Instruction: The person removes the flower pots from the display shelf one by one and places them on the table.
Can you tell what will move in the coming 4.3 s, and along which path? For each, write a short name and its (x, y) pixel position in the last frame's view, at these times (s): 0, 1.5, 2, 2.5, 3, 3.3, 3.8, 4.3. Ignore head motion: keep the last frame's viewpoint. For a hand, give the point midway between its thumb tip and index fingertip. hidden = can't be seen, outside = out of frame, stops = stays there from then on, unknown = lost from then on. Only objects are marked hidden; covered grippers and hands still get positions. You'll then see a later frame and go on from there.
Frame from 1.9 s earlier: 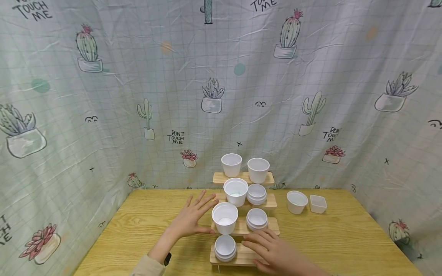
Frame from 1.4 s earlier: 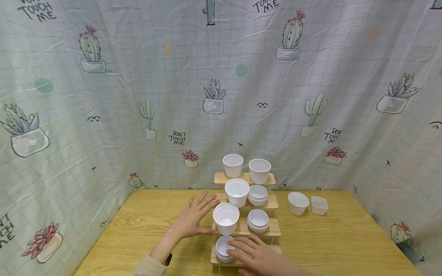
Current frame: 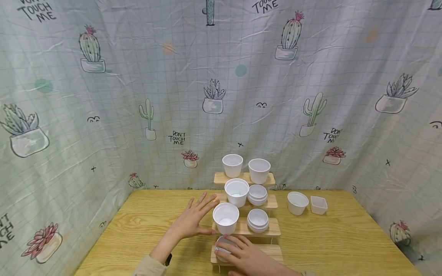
small round white ribbed pot: (226, 249) (241, 250) (244, 251) (246, 252) (246, 252) (249, 253) (258, 254) (270, 255)
right hand: (219, 264) (234, 263) (235, 262) (235, 263) (235, 263) (238, 263) (247, 263) (258, 263)

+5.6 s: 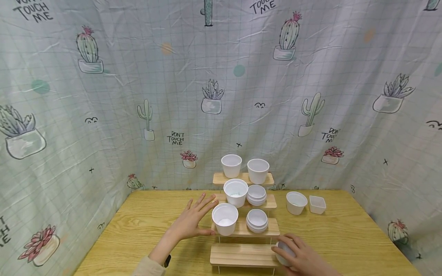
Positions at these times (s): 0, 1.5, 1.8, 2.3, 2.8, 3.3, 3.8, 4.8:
small round white ribbed pot: (285, 252) (312, 232) (315, 228) (320, 220) (325, 212) (331, 206) (338, 204) (339, 203)
right hand: (273, 259) (302, 235) (306, 230) (311, 222) (317, 214) (323, 206) (330, 203) (331, 201)

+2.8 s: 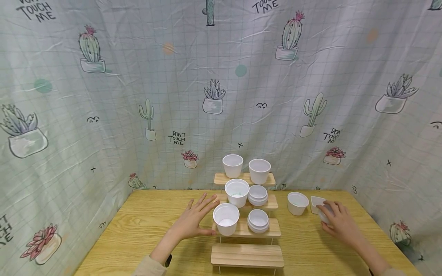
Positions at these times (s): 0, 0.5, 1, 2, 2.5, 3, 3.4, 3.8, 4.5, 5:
small round white ribbed pot: (327, 213) (333, 207) (340, 205) stops
right hand: (319, 214) (324, 207) (332, 204) (333, 202) (332, 206) (331, 207) (330, 206) (332, 206) (335, 209) (328, 210)

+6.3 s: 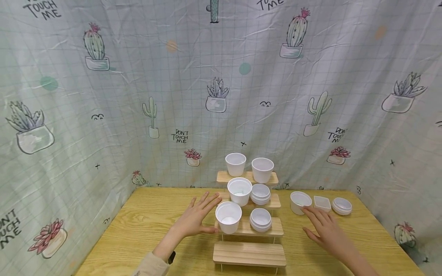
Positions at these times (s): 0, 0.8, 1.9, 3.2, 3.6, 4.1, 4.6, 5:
small round white ribbed pot: (260, 220) (260, 220) (260, 220) (260, 221) (260, 222) (262, 224) (267, 226) (272, 226)
right hand: (302, 220) (281, 226) (257, 226) (249, 226) (250, 226) (252, 229) (255, 231) (259, 232)

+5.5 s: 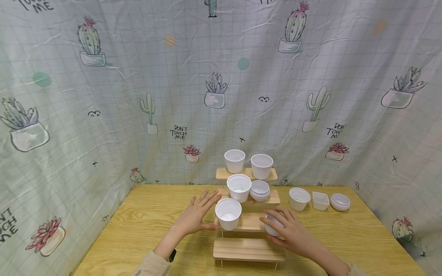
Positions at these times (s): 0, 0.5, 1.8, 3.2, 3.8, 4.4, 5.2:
small round white ribbed pot: (274, 224) (281, 225) (300, 220) (302, 216) stops
right hand: (262, 229) (269, 229) (289, 221) (293, 217) stops

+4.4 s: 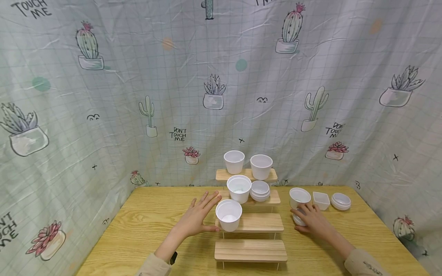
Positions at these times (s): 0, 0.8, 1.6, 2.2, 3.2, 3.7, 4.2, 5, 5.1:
right hand: (291, 220) (292, 219) (294, 218) (288, 220) (272, 224) (258, 228) (245, 232) (224, 226) (223, 224)

